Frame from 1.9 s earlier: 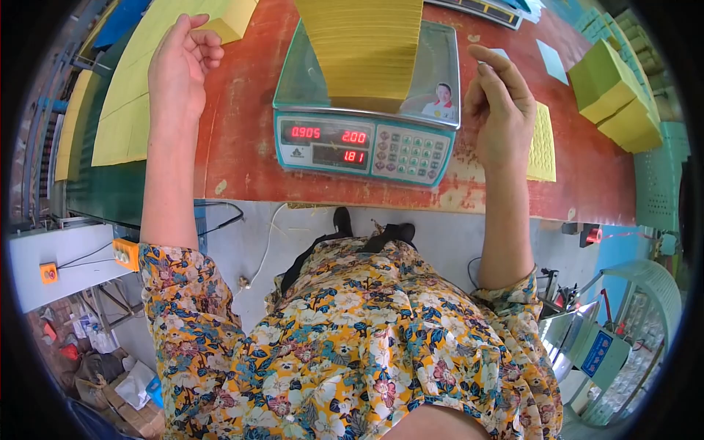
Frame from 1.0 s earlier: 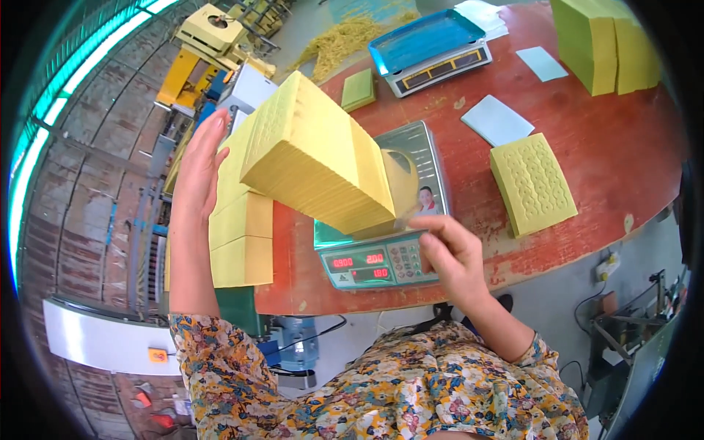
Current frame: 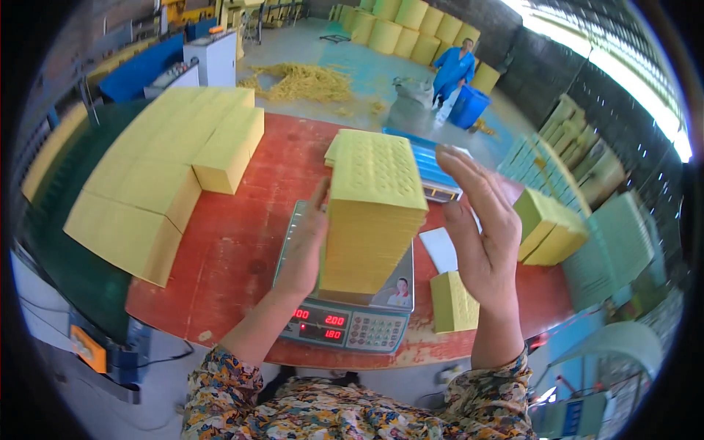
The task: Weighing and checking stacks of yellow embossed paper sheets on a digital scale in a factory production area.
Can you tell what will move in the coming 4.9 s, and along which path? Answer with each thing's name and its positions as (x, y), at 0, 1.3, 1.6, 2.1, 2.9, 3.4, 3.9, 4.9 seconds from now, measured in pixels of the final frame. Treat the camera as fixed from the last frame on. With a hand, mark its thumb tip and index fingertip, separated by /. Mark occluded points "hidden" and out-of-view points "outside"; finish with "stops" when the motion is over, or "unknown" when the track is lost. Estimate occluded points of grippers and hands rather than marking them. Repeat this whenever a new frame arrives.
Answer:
tall stack of yellow embossed paper: (368, 214) (363, 223) (333, 239) (348, 245) (515, 273) (548, 291) (577, 298) (585, 265)
left hand: (318, 207)/(330, 181) (435, 139)/(402, 110) (406, 180)/(385, 152) (395, 199)/(391, 175) (550, 257)/(546, 230) (571, 273)/(566, 259) (585, 296)/(591, 277) (582, 262)/(596, 253)
right hand: (453, 204)/(453, 162) (408, 179)/(392, 179) (388, 199)/(363, 203) (387, 318)/(370, 313) (524, 315)/(514, 302) (554, 313)/(546, 309) (547, 327)/(553, 328) (563, 288)/(564, 290)

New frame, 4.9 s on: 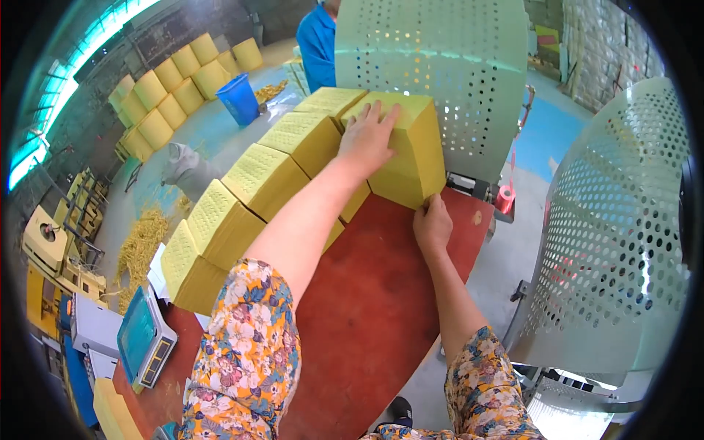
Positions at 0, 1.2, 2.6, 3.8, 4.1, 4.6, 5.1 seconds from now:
tall stack of yellow embossed paper: (405, 148) (377, 182) stops
stack of yellow embossed paper: hidden outside (136, 431) hidden hidden hidden hidden
left hand: (392, 153)/(398, 108) outside outside unknown

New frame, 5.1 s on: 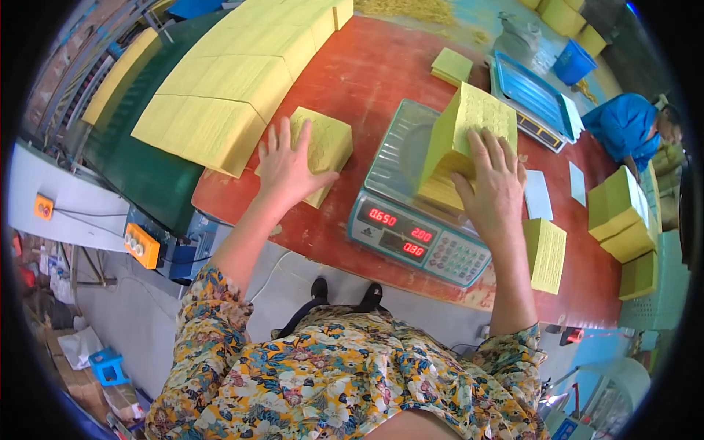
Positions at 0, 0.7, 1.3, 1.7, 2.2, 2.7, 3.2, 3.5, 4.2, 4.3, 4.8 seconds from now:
stack of yellow embossed paper: (468, 148) (467, 165) (467, 165) (467, 165) (467, 165) (467, 165) (467, 165) (462, 172) (459, 164) stops
stack of yellow embossed paper: (313, 152) (272, 201) (261, 229) (284, 215) (503, 90) (495, 104) (493, 101) (487, 107) (500, 101) stops
left hand: (329, 172)/(306, 121) (240, 240)/(233, 208) (247, 248)/(256, 230) (227, 224)/(246, 204) (501, 49)/(475, 64) (502, 70)/(475, 78) (455, 50)/(453, 72) (464, 99)/(468, 98) (292, 213)/(304, 202) (313, 209)/(325, 197) (381, 198)/(390, 185)
right hand: (463, 175)/(477, 134) (305, 203)/(316, 183) (290, 248)/(307, 228) (351, 248)/(352, 224) (528, 117)/(510, 118) (518, 136)/(505, 136) (538, 142)/(522, 134) (532, 121)/(499, 111) (506, 292)/(487, 270) (498, 288)/(479, 267) (478, 299)/(461, 283)

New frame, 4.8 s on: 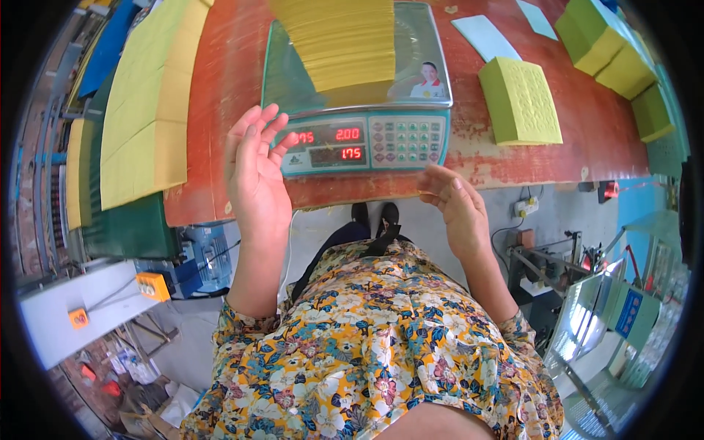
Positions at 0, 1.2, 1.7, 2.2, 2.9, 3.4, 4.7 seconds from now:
thin bunch of yellow embossed sheets: (528, 99) (530, 96) (540, 147) (475, 15) outside outside hidden
left hand: (250, 128)/(262, 109) (524, 132)/(527, 127) (526, 188)/(537, 177) (382, 43)/(406, 38) outside outside (189, 92)/(206, 105)
right hand: (454, 179)/(430, 168) (537, 202)/(523, 194) (554, 173)/(541, 164) (546, 83)/(534, 59) outside outside (460, 13)/(438, 1)

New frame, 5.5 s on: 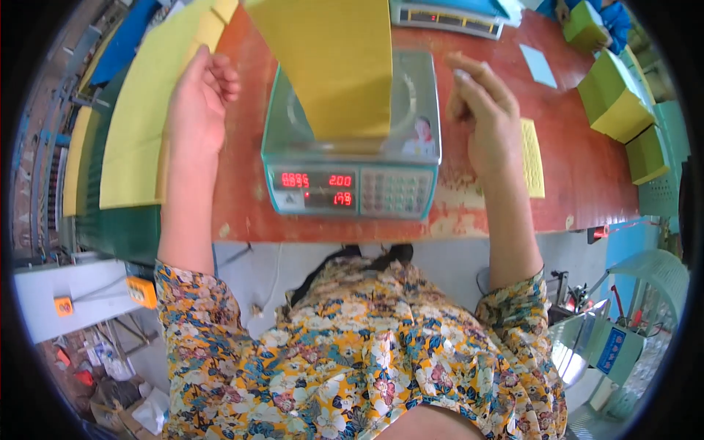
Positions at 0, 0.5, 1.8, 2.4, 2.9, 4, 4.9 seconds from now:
stack of yellow embossed paper: (343, 97) (355, 109) (561, 127) (569, 111) (571, 104) (583, 93) (583, 93)
stack of yellow embossed paper: (324, 27) (340, 22) (545, 58) (581, 71) (581, 66) (595, 68) (595, 68)
thin bunch of yellow embossed sheets: hidden outside (532, 26) (579, 54) (579, 50) hidden hidden
stack of yellow embossed paper: (147, 177) (147, 177) (147, 177) (147, 177) (147, 177) (147, 177) (185, 206)
left hand: (202, 49)/(221, 60) outside (513, 14)/(507, 25) (583, 55)/(573, 68) (590, 51)/(580, 65) (145, 202)/(147, 198) (185, 219)/(169, 196)
right hand: (459, 78)/(445, 65) (402, 28)/(380, 32) (578, 158)/(564, 135) (585, 129)/(581, 129) (565, 126)/(565, 127) (230, 227)/(227, 233) (234, 259)/(232, 257)

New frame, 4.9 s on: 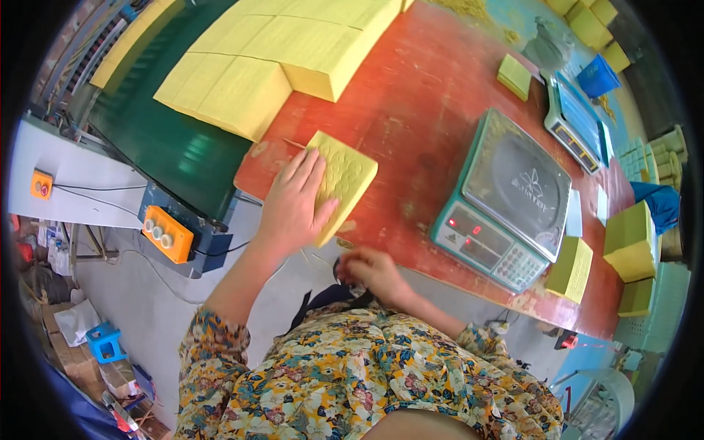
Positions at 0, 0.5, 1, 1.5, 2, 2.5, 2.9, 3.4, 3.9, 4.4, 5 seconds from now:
stack of yellow embossed paper: (336, 185) (430, 226) (553, 175) (547, 170) stops
stack of yellow embossed paper: (321, 60) (321, 60) (321, 60) (330, 61) (366, 180) (322, 225) (331, 232) (344, 238) (569, 121) (575, 131) (573, 133)
left hand: (330, 200)/(320, 159) (376, 253)/(372, 221) (550, 206)/(549, 180) (354, 59)/(322, 30) (329, 196)/(376, 169) (276, 237)/(308, 228) (319, 268)/(295, 233) (334, 264)/(339, 240) (550, 72)/(541, 74) (604, 113)/(579, 115) (592, 117)/(567, 123)
right hand: (349, 264)/(341, 259) (466, 333)/(465, 264) (563, 190)/(576, 162) (554, 199)/(573, 161) (394, 151)/(403, 116) (346, 221)/(363, 186) (361, 232)/(371, 204) (376, 236)/(386, 210) (608, 156)/(579, 145) (591, 151)/(579, 151) (585, 159)/(571, 157)

